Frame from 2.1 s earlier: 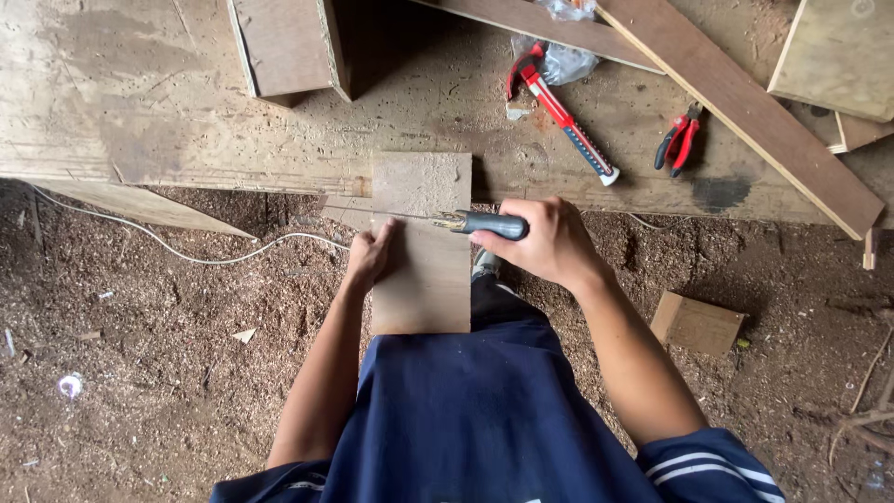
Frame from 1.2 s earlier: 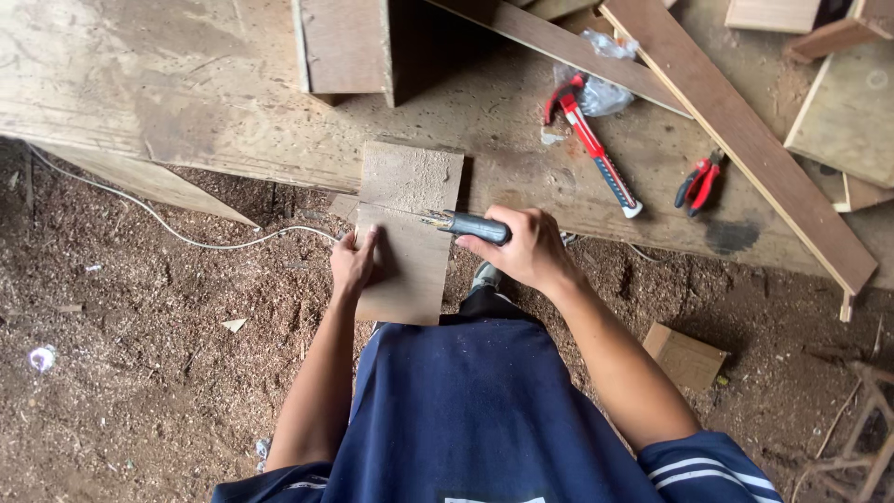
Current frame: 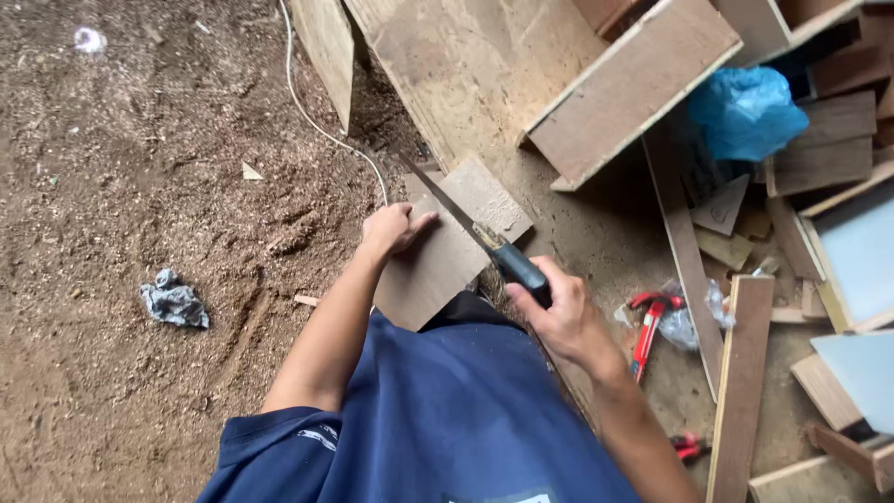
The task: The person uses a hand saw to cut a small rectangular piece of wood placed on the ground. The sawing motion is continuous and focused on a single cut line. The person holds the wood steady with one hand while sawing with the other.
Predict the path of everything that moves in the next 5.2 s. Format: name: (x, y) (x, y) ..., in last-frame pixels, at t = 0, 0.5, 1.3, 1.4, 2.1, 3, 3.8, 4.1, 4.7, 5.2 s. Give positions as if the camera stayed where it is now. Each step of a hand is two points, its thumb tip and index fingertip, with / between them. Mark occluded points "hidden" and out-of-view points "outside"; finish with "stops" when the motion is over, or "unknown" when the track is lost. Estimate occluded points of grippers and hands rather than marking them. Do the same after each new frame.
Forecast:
hand saw with dark handle: (482, 233) (467, 228) (457, 220) (452, 219) (441, 218) (491, 252) (486, 258) (459, 225) (454, 222) (489, 253)
left hand: (434, 218)/(411, 224) (431, 199)/(408, 213) (437, 217)/(417, 233) (437, 216)/(417, 232) (432, 216)/(416, 231) (447, 219)/(430, 235) (443, 216)/(428, 230) (439, 217)/(425, 228) (440, 219)/(425, 235) (438, 216)/(427, 228)
right hand: (508, 288)/(518, 274) (490, 278)/(505, 268) (483, 253)/(495, 242) (476, 251)/(488, 235) (449, 243)/(472, 231) (523, 320)/(532, 310) (521, 324)/(522, 270) (479, 278)/(479, 242) (472, 260)/(474, 229) (521, 311)/(522, 265)

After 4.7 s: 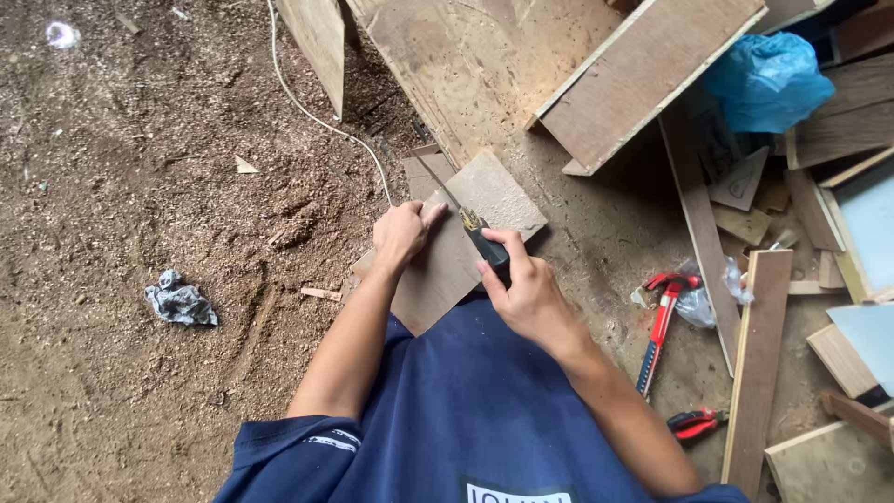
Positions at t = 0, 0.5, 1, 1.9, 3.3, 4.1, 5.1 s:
hand saw with dark handle: (468, 218) (505, 260) (502, 263) (467, 219) (479, 221) (479, 225) (522, 271)
right hand: (480, 262)/(487, 229) (529, 327)/(537, 279) (527, 342)/(534, 289) (474, 258)/(483, 226) (491, 255)/(499, 224) (492, 271)/(501, 235) (548, 345)/(558, 296)

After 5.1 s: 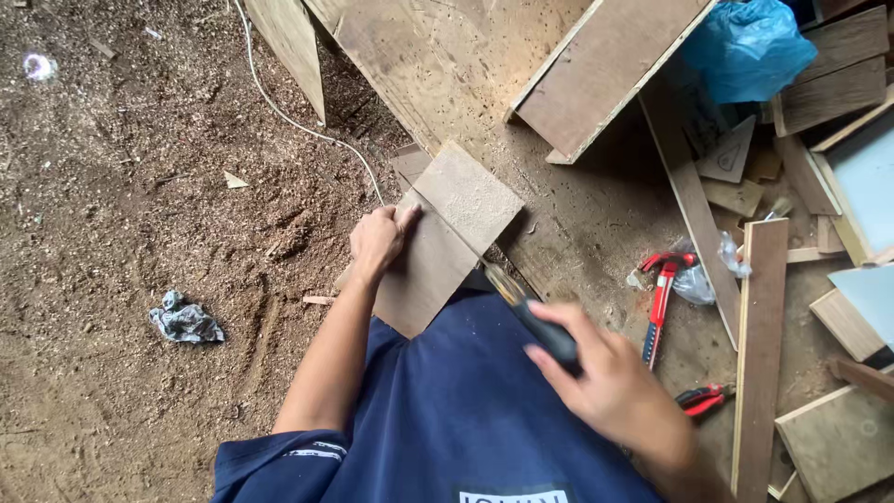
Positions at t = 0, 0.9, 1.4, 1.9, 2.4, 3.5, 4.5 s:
hand saw with dark handle: (496, 277) (430, 214) (506, 292) (485, 265) (436, 222) (490, 264) (460, 241)
right hand: (526, 350)/(533, 300) (438, 244)/(445, 211) (539, 370)/(549, 318) (519, 330)/(523, 286) (453, 259)/(459, 227) (514, 320)/(521, 274) (481, 288)/(488, 250)

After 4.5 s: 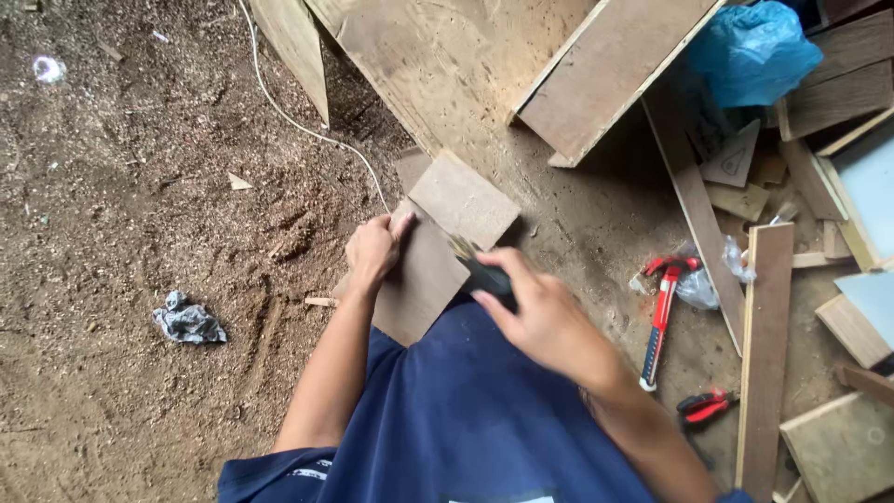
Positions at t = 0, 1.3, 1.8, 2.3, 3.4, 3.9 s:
hand saw with dark handle: (460, 247) (456, 261) (426, 224) (468, 235) (457, 230) (466, 257)
small rectangular plywood board: (429, 247) (431, 247) (431, 246) (446, 259) stops
left hand: (411, 209)/(397, 221) (404, 213)/(398, 223) (414, 214)/(395, 230) (442, 221)/(419, 234) (441, 211)/(422, 233) (430, 213)/(423, 229)
right hand: (480, 295)/(487, 256) (473, 308)/(478, 266) (435, 257)/(445, 225) (488, 281)/(502, 247) (481, 272)/(492, 242) (485, 310)/(491, 264)

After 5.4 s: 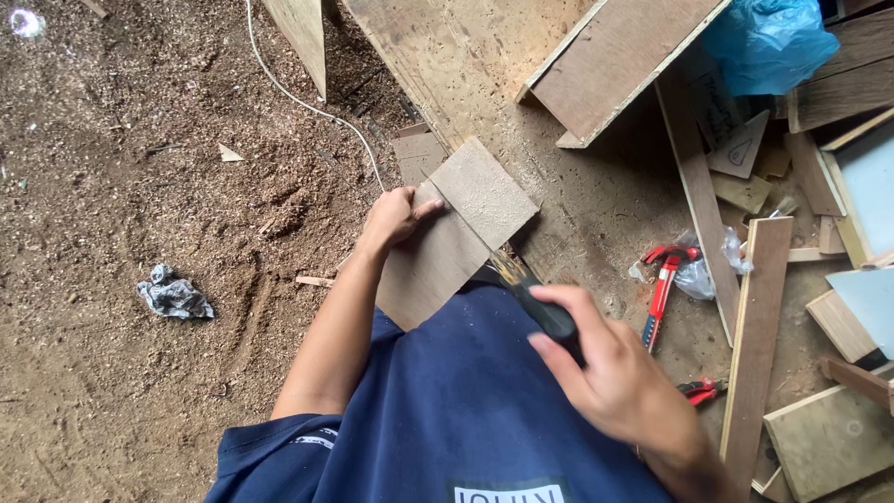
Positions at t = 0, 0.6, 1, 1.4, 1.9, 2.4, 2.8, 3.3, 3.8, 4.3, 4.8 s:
hand saw with dark handle: (504, 265) (523, 290) (468, 238) (462, 222) (503, 274) (491, 251) (452, 215) (471, 229) (511, 283) (458, 230) (460, 223)
right hand: (532, 333)/(538, 285) (560, 372)/(567, 313) (488, 288)/(496, 247) (481, 265)/(489, 227) (536, 349)/(546, 297) (536, 335)/(534, 279) (458, 252)/(457, 213) (487, 282)/(489, 240) (556, 365)/(552, 309) (482, 284)/(480, 244) (473, 270)/(476, 235)

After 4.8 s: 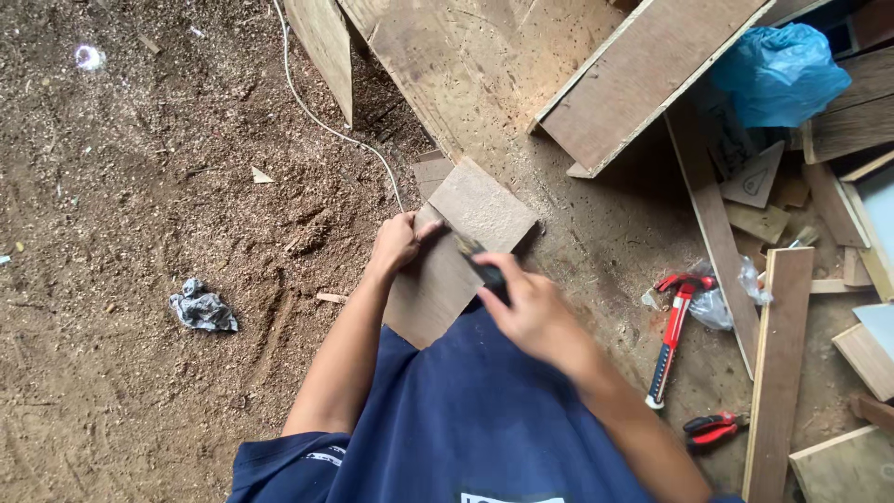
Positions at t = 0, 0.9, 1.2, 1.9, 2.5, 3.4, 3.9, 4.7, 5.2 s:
hand saw with dark handle: (464, 245) (457, 227) (538, 313) (523, 291) (461, 259) (505, 301) (500, 294) (492, 279) (483, 280)
left hand: (440, 223)/(422, 226) (435, 219)/(418, 223) (436, 220)/(419, 224) (434, 220)/(417, 217) (432, 220)/(415, 223) (439, 184)/(420, 200) (438, 184)/(424, 203) (427, 192)/(415, 221) (425, 189)/(418, 221)
right hand: (475, 291)/(479, 257) (476, 270)/(474, 238) (584, 402)/(573, 339) (568, 374)/(566, 316) (477, 316)/(482, 270) (535, 386)/(534, 322) (526, 373)/(528, 315) (504, 339)/(509, 289) (505, 343)/(511, 293)

